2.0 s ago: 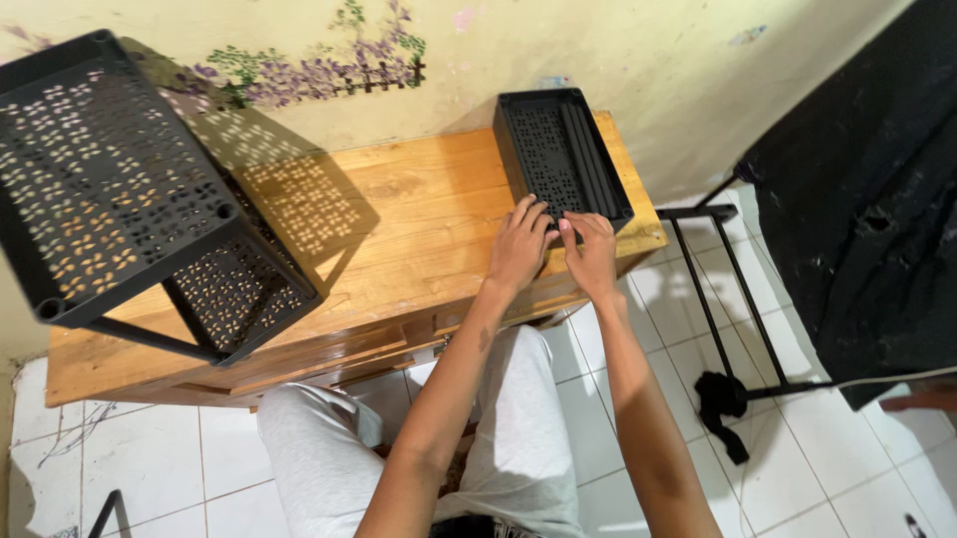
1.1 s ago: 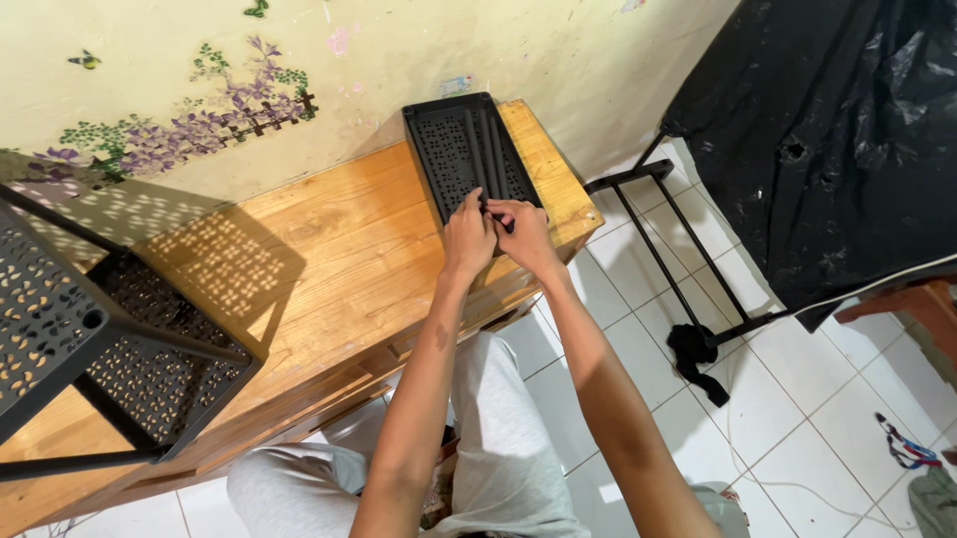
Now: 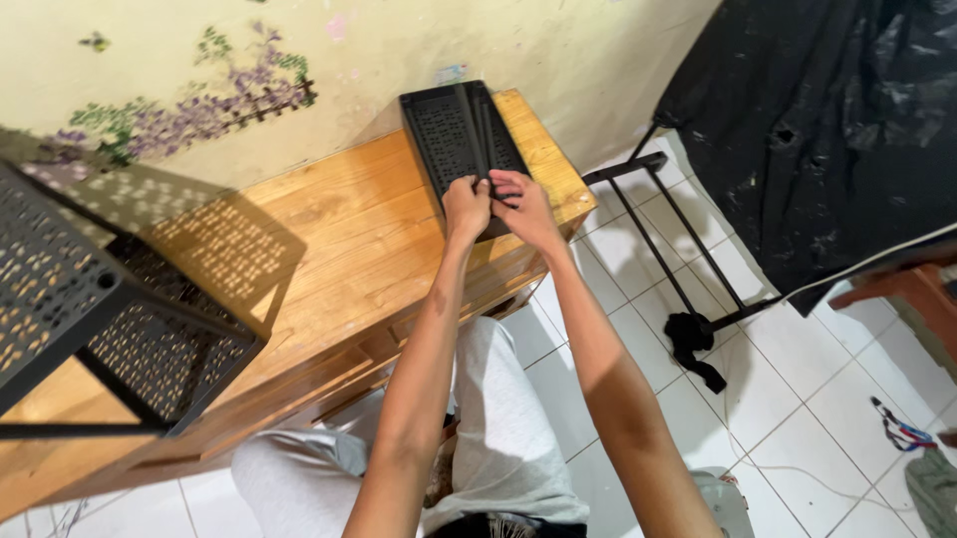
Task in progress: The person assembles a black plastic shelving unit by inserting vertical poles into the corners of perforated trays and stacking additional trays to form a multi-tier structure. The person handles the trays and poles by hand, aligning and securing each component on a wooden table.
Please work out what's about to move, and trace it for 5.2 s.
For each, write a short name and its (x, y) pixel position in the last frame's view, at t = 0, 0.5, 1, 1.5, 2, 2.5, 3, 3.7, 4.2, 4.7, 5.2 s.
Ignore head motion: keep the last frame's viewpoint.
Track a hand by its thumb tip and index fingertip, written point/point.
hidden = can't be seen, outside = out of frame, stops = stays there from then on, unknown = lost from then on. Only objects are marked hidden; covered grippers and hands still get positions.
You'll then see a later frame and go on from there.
black perforated two-tier shelf unit: (82, 306) (82, 306) (82, 306) (82, 306) (82, 306) (75, 308) (153, 268) (212, 244) (254, 206) (243, 215) (246, 227)
black plastic pole: (471, 138) (494, 140) (475, 137) (445, 110) (268, 136) (45, 212) (137, 178) (164, 220) (149, 197) (304, 10) (316, 7)
left hand: (485, 178)/(479, 179) (490, 184)/(476, 176) (473, 181)/(464, 190) (439, 186)/(442, 184) (307, 257)/(306, 268) (151, 311)/(103, 310) (213, 307)/(174, 294) (177, 349)/(136, 348) (210, 264)/(184, 234) (233, 224)/(235, 196) (257, 246)/(254, 221)
right hand: (490, 203)/(493, 175) (502, 199)/(504, 180) (494, 197)/(501, 176) (441, 171)/(432, 161) (288, 186)/(278, 189) (97, 286)/(88, 262) (158, 255)/(146, 240) (222, 245)/(214, 217) (202, 246)/(191, 223) (308, 68)/(288, 29) (317, 67)/(293, 31)

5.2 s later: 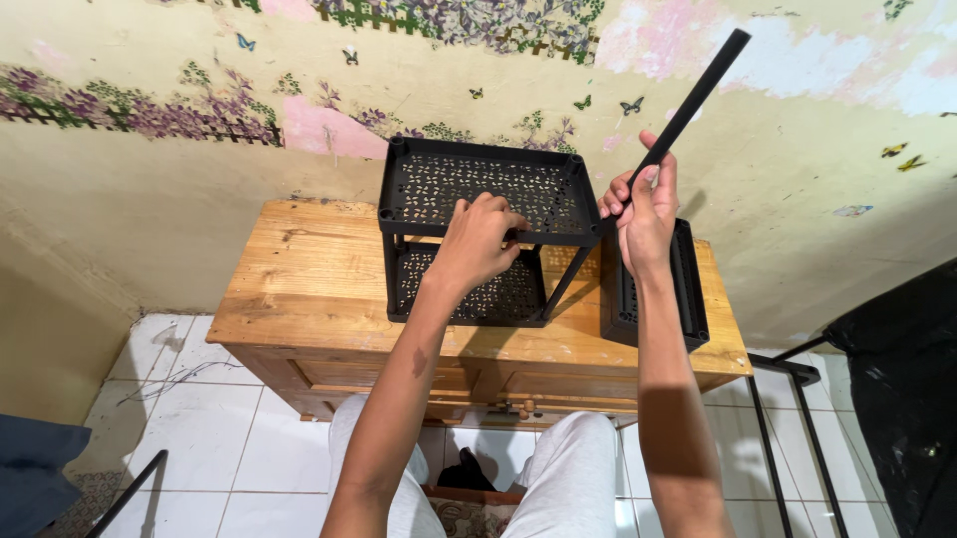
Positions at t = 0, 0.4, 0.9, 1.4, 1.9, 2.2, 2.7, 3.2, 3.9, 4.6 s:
black plastic pole: (673, 131) (659, 142) (661, 140) (652, 151) stops
left hand: (514, 247)/(522, 230) (563, 225)/(575, 216) (602, 246)/(600, 229) (593, 245)/(599, 232) (588, 259)/(592, 237) (589, 256)/(594, 236) (584, 260)/(584, 242) (586, 259)/(591, 238) (550, 287)/(557, 205) (540, 281)/(561, 206)
right hand: (650, 164)/(643, 136) (634, 178)/(624, 160) (628, 185)/(616, 181) (617, 183)/(604, 193) (621, 172)/(607, 206) (612, 186)/(604, 198) (605, 195)/(612, 219) (604, 185)/(606, 211) (610, 190)/(606, 211) (602, 194)/(610, 215)

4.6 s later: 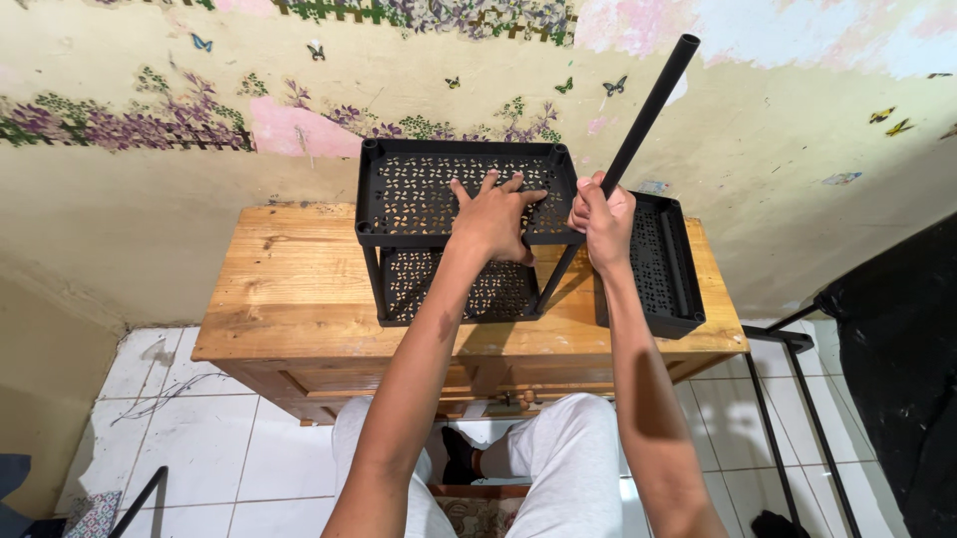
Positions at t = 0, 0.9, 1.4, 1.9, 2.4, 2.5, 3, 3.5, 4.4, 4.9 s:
black plastic pole: (636, 134) (637, 135) (639, 131) (631, 131) (635, 129) (635, 130) (636, 128) (621, 117) stops
black plastic pole: (674, 263) (674, 263) (674, 263) (674, 263) (674, 263) (674, 263) (674, 263) (671, 258) (665, 250) (705, 224)
left hand: (525, 271)/(542, 192) (521, 267)/(542, 193) (521, 253)/(545, 192) (517, 254)/(542, 193) (520, 255)/(541, 194) (518, 256)/(540, 195) (530, 248)/(543, 197) (558, 262)/(573, 196) (642, 302)/(643, 288) (651, 287)/(652, 275)
right hand: (584, 178)/(593, 199) (589, 175)/(604, 198) (586, 168)/(599, 199) (577, 174)/(594, 200) (591, 167)/(598, 195) (589, 168)/(598, 197) (586, 174)/(597, 195) (620, 244)/(637, 218) (661, 296)/(673, 285) (682, 285)/(685, 280)

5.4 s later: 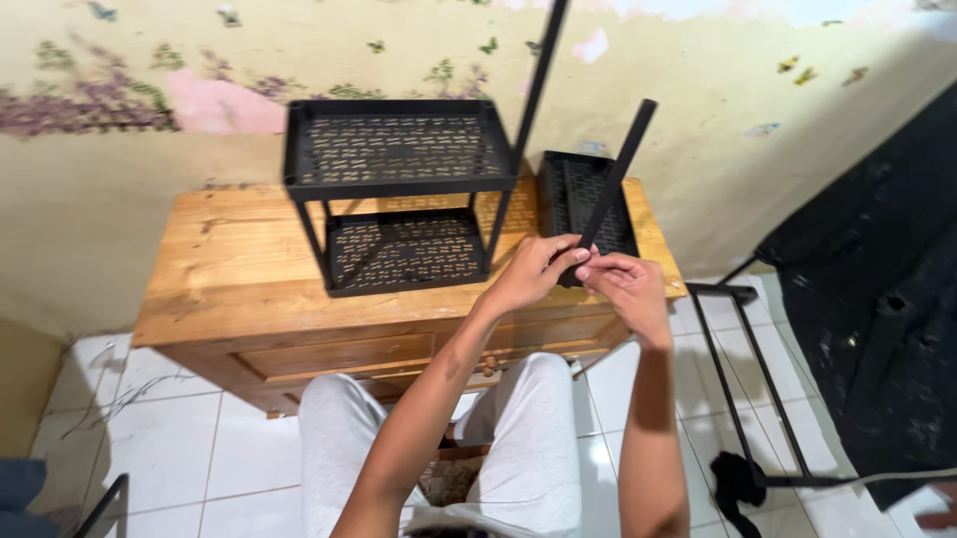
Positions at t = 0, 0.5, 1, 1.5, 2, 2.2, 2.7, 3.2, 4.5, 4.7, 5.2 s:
black perforated two-tier shelf unit: (404, 194) (404, 194) (385, 202) (387, 200) (380, 200) (379, 200) (384, 207) (382, 194) (382, 198) (380, 199) (375, 195)
black plastic pole: (610, 191) (278, 114) (176, 62) (201, 79) (235, 81) (241, 80) (229, 74) (250, 80) (251, 87) (241, 81) (255, 86)
left hand: (582, 252)/(587, 247) (350, 199)/(352, 194) (243, 124)/(261, 143) (250, 139)/(260, 169) (274, 144)/(283, 171) (278, 149)/(284, 172) (282, 127)/(278, 146) (291, 138)/(283, 161) (288, 145)/(289, 164) (276, 147)/(282, 152) (287, 148)/(289, 167)
right hand: (587, 277)/(586, 265) (429, 225)/(430, 212) (345, 161)/(343, 155) (352, 171)/(350, 166) (349, 167)/(347, 167) (349, 169)/(347, 169) (351, 169)/(352, 175) (349, 163)/(348, 170) (354, 167)/(353, 176) stops

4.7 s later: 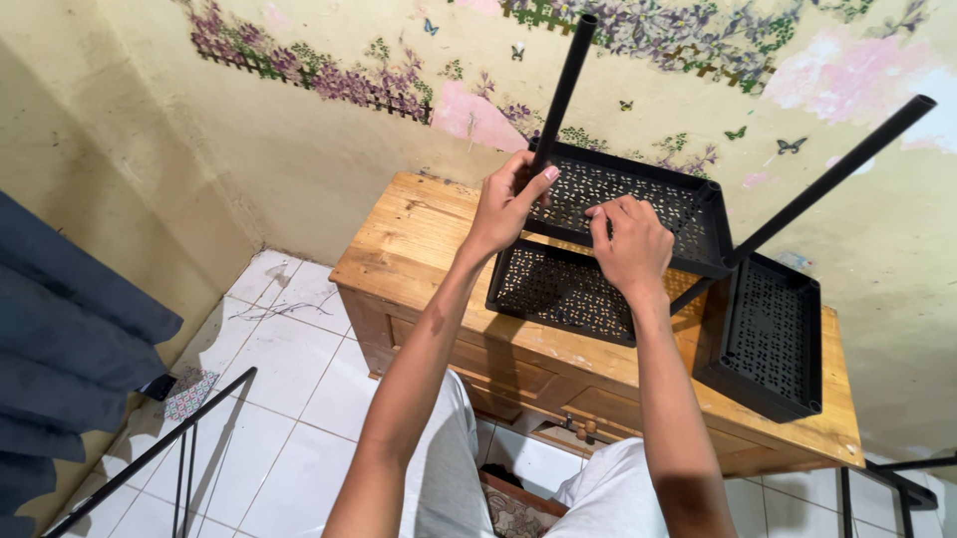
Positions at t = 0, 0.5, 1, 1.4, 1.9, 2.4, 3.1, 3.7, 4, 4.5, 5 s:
black plastic pole: (831, 179) (831, 179) (831, 179) (831, 179) (831, 179) (831, 179) (831, 179) (831, 179) (815, 196) (771, 216) (788, 219)
black plastic pole: (556, 111) (559, 116) (553, 116) (558, 111) (559, 121) (553, 117) (553, 114) (551, 105) (543, 102) (544, 90) (551, 92)
left hand: (552, 172)/(551, 176) (554, 173)/(546, 189) (551, 172)/(548, 185) (563, 178)/(543, 170) (554, 181)/(546, 186) (562, 174)/(547, 177) (553, 169)/(547, 181) (601, 226)/(599, 200) (629, 253)/(603, 223) (614, 232)/(598, 206) (624, 248)/(619, 245)
right hand: (599, 209)/(592, 216) (595, 208)/(588, 215) (594, 208)/(587, 216) (592, 207)/(585, 215) (595, 206)/(586, 215) (595, 207)/(589, 215) (599, 206)/(593, 215) (749, 253)/(801, 256) (728, 247)/(743, 233) (683, 274)/(707, 257) (689, 272)/(701, 264)

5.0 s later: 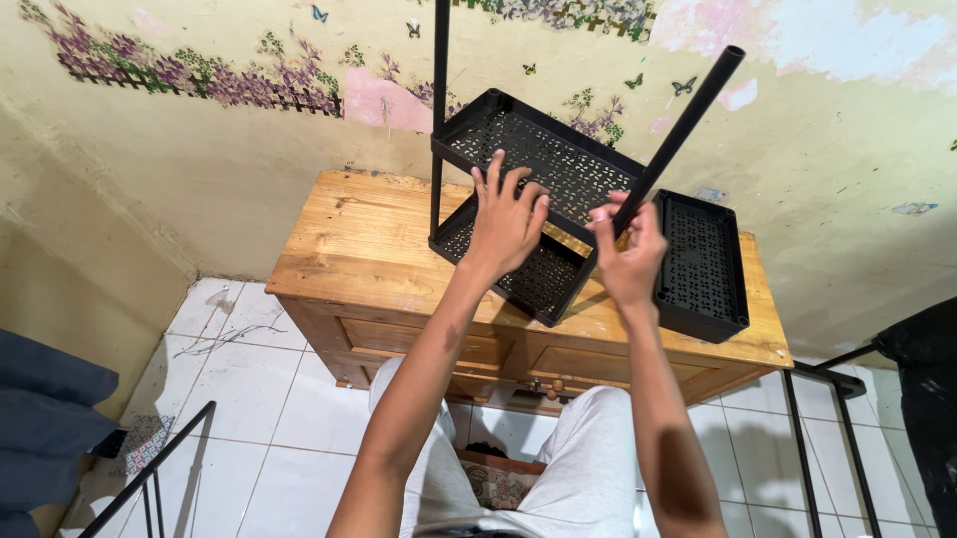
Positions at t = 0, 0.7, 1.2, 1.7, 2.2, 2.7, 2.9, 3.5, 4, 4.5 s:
black perforated two-tier shelf unit: (532, 206) (530, 201) (549, 206) (528, 214) (562, 222) (562, 212) (564, 217) (563, 215) (548, 209) (557, 220)
black plastic pole: (673, 142) (666, 141) (564, 119) (476, 105) (489, 66) (486, 70) (483, 70) (480, 59) (467, 52) (479, 58)
black plastic pole: (440, 57) (436, 60) (515, 21) (545, 9) (660, 26) (654, 24) (653, 25) (659, 24) (647, 21) (698, 48)
left hand: (541, 200)/(538, 198) (647, 210)/(639, 198) (569, 179)/(544, 212) (493, 145)/(489, 169) (507, 97)/(487, 139) (503, 109)/(480, 140) (502, 113)/(482, 141) (497, 121)/(486, 129) (482, 183)/(447, 130) (472, 158)/(470, 118)
right hand: (600, 210)/(610, 201) (617, 185)/(609, 166) (622, 222)/(620, 215) (581, 176)/(594, 189) (579, 189)/(609, 212) (575, 190)/(594, 214) (575, 192)/(594, 216) (566, 181)/(585, 197) (513, 181)/(517, 176) (571, 172)/(567, 162)

